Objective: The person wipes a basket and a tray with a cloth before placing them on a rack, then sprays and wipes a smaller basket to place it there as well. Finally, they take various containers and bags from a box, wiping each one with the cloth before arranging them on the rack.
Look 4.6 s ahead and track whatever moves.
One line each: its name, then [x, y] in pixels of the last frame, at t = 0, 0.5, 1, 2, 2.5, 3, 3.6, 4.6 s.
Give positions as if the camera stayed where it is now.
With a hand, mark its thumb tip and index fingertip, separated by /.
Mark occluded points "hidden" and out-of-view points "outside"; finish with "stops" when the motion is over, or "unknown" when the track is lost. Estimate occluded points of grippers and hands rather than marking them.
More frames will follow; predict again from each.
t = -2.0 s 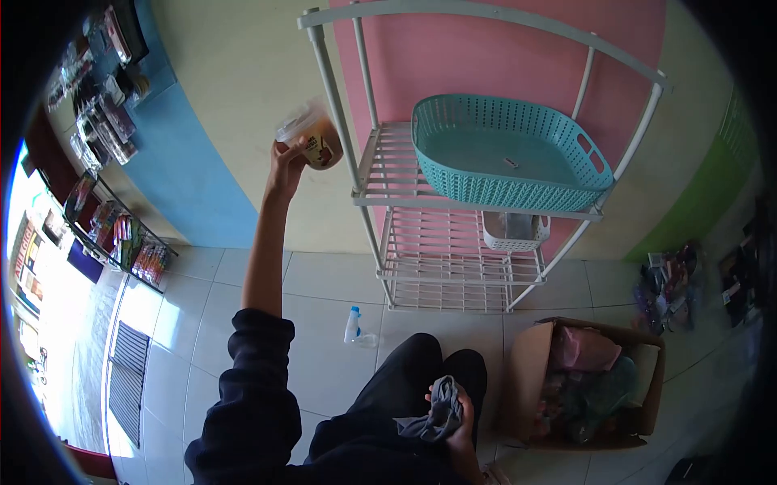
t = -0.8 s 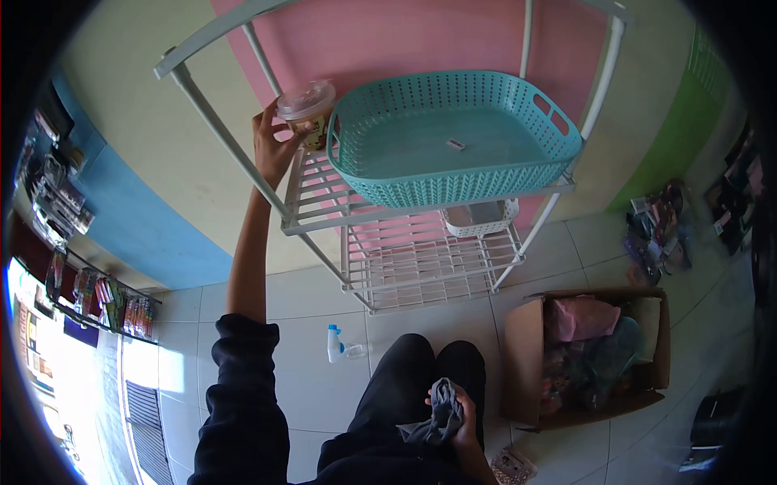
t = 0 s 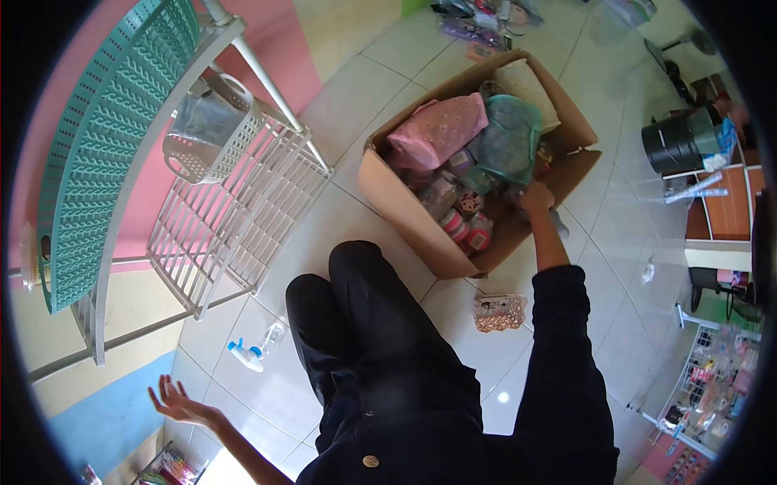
purple slime tub with clear lid: hidden hidden [505, 240] [231, 412] hidden [37, 331] [47, 306] [50, 312]
grey cloth: [546, 215] [554, 221] [562, 279] [334, 350] [373, 348] [371, 352] [368, 350] [495, 255]
small striped jar with cartoon lid: [480, 232] [480, 232] [480, 232] [480, 232] [480, 232] [480, 232] [480, 232] [461, 228]
left hand: [162, 392]/[150, 388] [218, 340]/[196, 335] [344, 295]/[313, 258] [217, 410]/[215, 341] unknown
right hand: [516, 196]/[535, 183] [506, 202]/[532, 179] [530, 274]/[527, 207] [338, 315]/[318, 311] [365, 322]/[368, 336] [360, 324]/[365, 338] [361, 324]/[354, 333] [465, 247]/[457, 208]

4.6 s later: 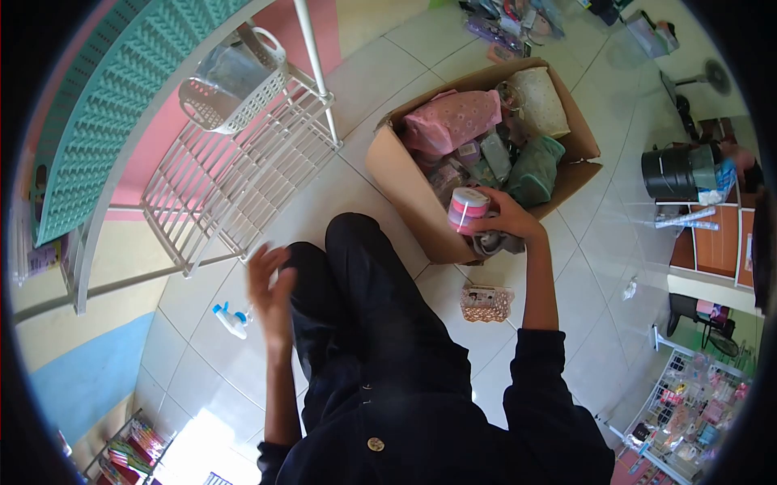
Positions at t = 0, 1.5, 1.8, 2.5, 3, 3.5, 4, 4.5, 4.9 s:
grey cloth: [498, 241] [320, 281] [321, 277] [320, 253] [355, 264] [468, 219] [495, 225] stops
small striped jar with cartoon lid: [469, 211] [284, 278] [289, 282] [193, 224] [141, 199] [145, 193] stops
left hand: [291, 271]/[267, 242] [272, 294]/[267, 268] [287, 298]/[270, 266] [206, 236]/[168, 211] [157, 187]/[127, 199] [146, 206]/[126, 211] [253, 261]/[211, 247] [257, 266]/[220, 250] [262, 267]/[227, 251]
right hand: [472, 229]/[466, 193] [321, 293]/[309, 277] [302, 288]/[307, 249] [300, 278]/[302, 224] [335, 267]/[338, 241] [449, 201]/[457, 199] [454, 212]/[461, 192] [456, 214]/[462, 200] [452, 210]/[458, 200]

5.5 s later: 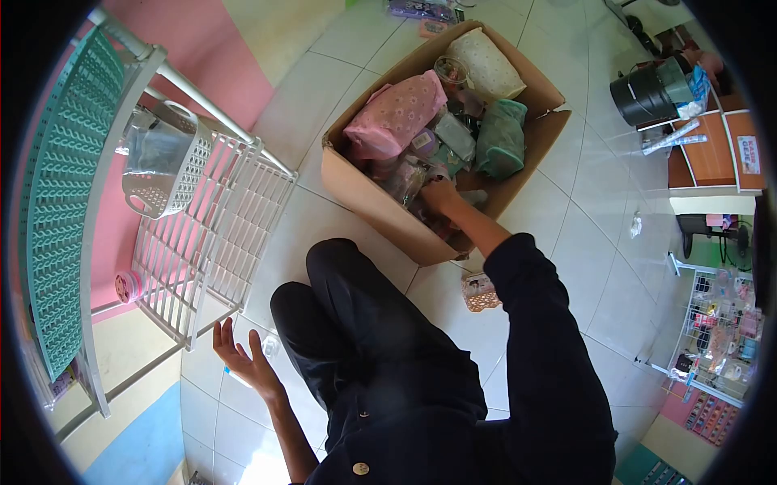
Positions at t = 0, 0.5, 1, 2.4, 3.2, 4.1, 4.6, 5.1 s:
grey cloth: [471, 199] [472, 207] [481, 199] [368, 331] [277, 332] [293, 317] [295, 324] [309, 315]
small striped jar with cartoon lid: hidden hidden hidden [312, 330] [274, 344] [252, 338] [259, 344] [138, 305]
left hand: [251, 330]/[218, 321] [263, 319]/[229, 309] [259, 323]/[226, 312] [275, 339]/[279, 300] [283, 349]/[262, 325] [288, 351]/[219, 314] [278, 365]/[226, 323] [151, 290]/[133, 320]
right hand: [430, 209]/[430, 197] [415, 219]/[426, 204] [437, 200]/[445, 185] [331, 326]/[322, 314] [285, 363]/[254, 339] [286, 353]/[265, 296] [293, 348]/[257, 316] [307, 328]/[289, 300]

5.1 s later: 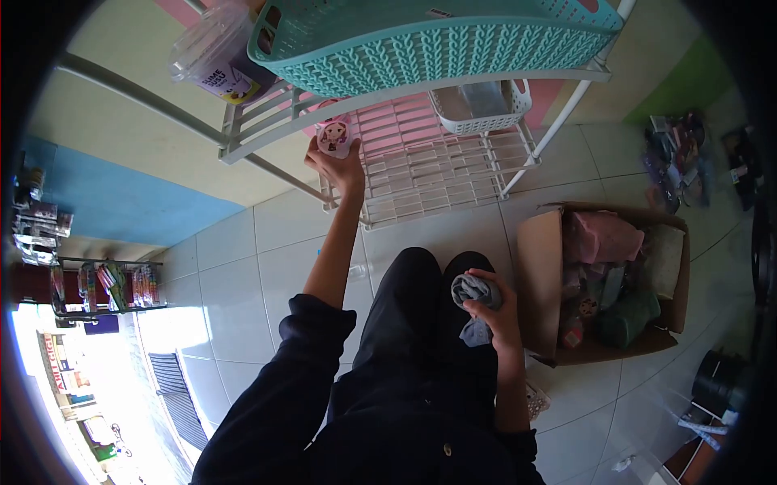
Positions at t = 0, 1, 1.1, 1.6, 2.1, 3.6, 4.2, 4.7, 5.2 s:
grey cloth: [475, 298] [605, 333] [607, 335] [536, 367] [500, 322] [477, 283] [607, 335] [602, 357] [580, 342]
small striped jar with cartoon lid: [586, 307] [585, 304] [588, 304] [512, 345] [472, 312] [379, 110] [366, 103] stops
small striped jar with cartoon lid: [572, 333] [572, 333] [572, 333] [572, 333] [572, 333] [572, 333] [572, 333] [574, 324] [555, 338]
left hand: [358, 142]/[314, 139] [430, 267]/[416, 231] [429, 266]/[415, 230] [500, 360]/[527, 314] [482, 324]/[481, 292] [375, 120]/[372, 76] [369, 112]/[370, 71] [414, 240]/[424, 198] [539, 352]/[564, 304]
right hand: [466, 305]/[471, 276] [584, 306]/[593, 288] [584, 310]/[599, 291] [529, 359]/[525, 322] [489, 318]/[498, 307] [467, 275]/[487, 248] [601, 328]/[614, 322] [571, 329]/[582, 326] [565, 343]/[552, 316]

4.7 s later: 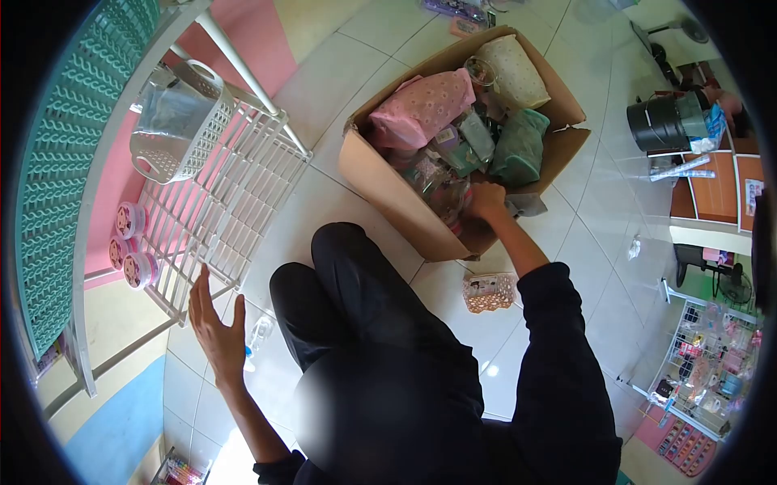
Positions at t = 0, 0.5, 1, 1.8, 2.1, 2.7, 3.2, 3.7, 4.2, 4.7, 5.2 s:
grey cloth: [523, 205] [461, 251] [323, 286] [246, 280] [204, 199] [395, 151] [512, 201] [463, 236] [317, 295] [256, 308] [202, 258]
small striped jar with cartoon lid: [469, 201] [422, 279] [299, 288] [219, 292] [149, 241] stops
small striped jar with cartoon lid: hidden hidden [437, 264] hidden hidden hidden [468, 196] [424, 248] [281, 277] [236, 284] [155, 300]
left hand: [237, 299]/[205, 266] [419, 303]/[395, 242] [324, 293]/[295, 265] [214, 311]/[246, 285] [197, 334]/[195, 312] [242, 317]/[237, 299] [263, 303]/[260, 282] [389, 297]/[352, 238] [255, 294]/[262, 263] [224, 310]/[248, 276] [165, 310]/[144, 316]
right hand: [470, 208]/[479, 195] [440, 270]/[408, 248] [309, 288]/[309, 282] [241, 300]/[201, 262] [161, 258]/[147, 222] [379, 164]/[388, 150] [470, 193]/[474, 185] [455, 278]/[412, 230] [289, 284]/[293, 238] [243, 316]/[206, 274] [170, 307]/[146, 280]

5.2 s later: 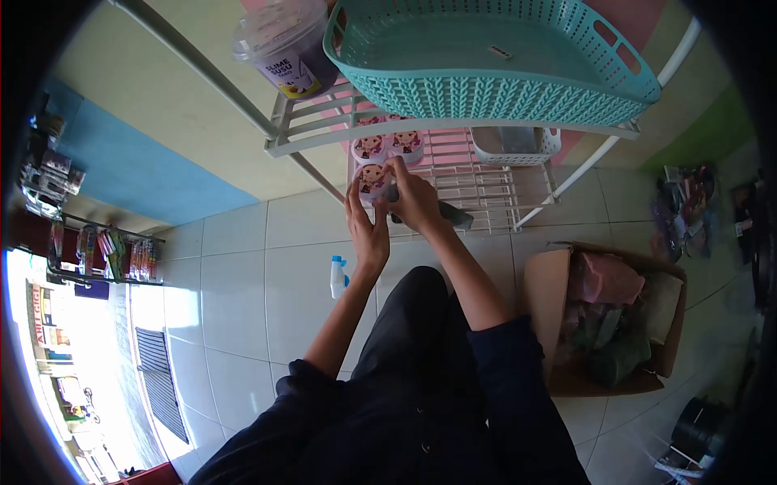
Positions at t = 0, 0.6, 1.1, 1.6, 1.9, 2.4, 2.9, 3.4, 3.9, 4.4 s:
grey cloth: [444, 212] [595, 332] [558, 384] [567, 385] [589, 404] [552, 362] [523, 362] [503, 332] [479, 247] [496, 217]
small striped jar with cartoon lid: hidden hidden hidden [547, 367] [577, 383] [519, 338] [502, 302] [462, 288] [470, 212] [422, 173]
left hand: [380, 199]/[353, 179] [416, 262]/[397, 233] [445, 291]/[441, 260] unknown
right hand: [377, 201]/[391, 168] [583, 331]/[594, 320] [538, 360]/[545, 360] [554, 368]/[558, 366] [578, 389]/[581, 375] [548, 345]/[551, 323] [498, 317]/[506, 313] [449, 309]/[475, 273] [459, 237]/[480, 198] [429, 205]/[443, 162]

